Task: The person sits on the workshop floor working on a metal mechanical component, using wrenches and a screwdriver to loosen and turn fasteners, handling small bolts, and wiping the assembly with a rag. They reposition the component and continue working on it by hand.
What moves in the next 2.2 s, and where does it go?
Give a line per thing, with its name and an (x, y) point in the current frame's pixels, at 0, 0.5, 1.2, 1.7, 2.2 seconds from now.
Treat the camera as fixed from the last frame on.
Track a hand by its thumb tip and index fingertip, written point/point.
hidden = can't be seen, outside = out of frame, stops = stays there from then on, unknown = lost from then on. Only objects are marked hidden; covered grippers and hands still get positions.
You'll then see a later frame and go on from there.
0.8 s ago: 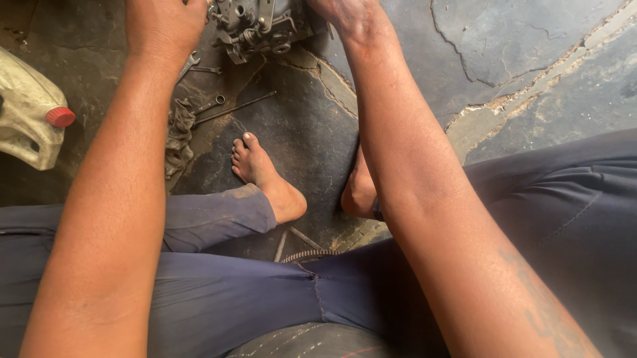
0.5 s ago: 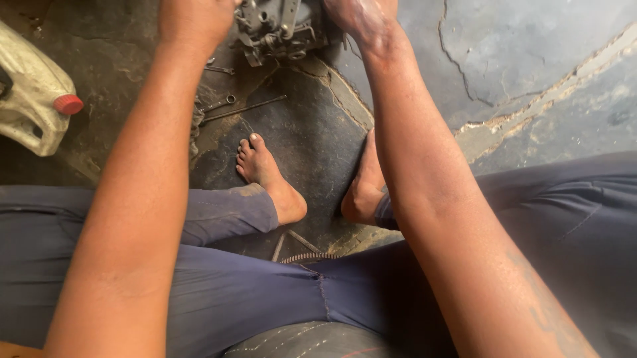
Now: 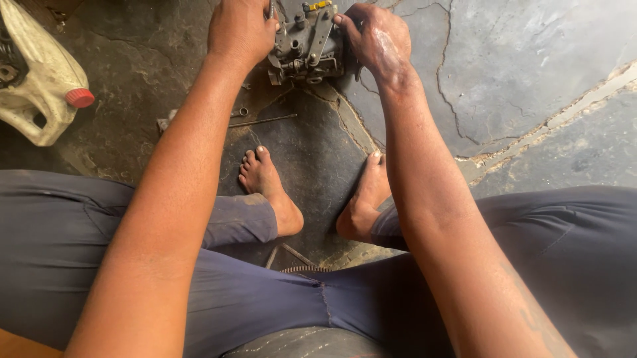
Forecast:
small silver wrench: (271, 10) (277, 13) (261, 4) (235, 47) (235, 53)
left hand: (277, 21)/(271, 17) (280, 23)/(274, 18) (272, 13)/(265, 7) (258, 45)/(254, 46) (256, 45)/(248, 45)

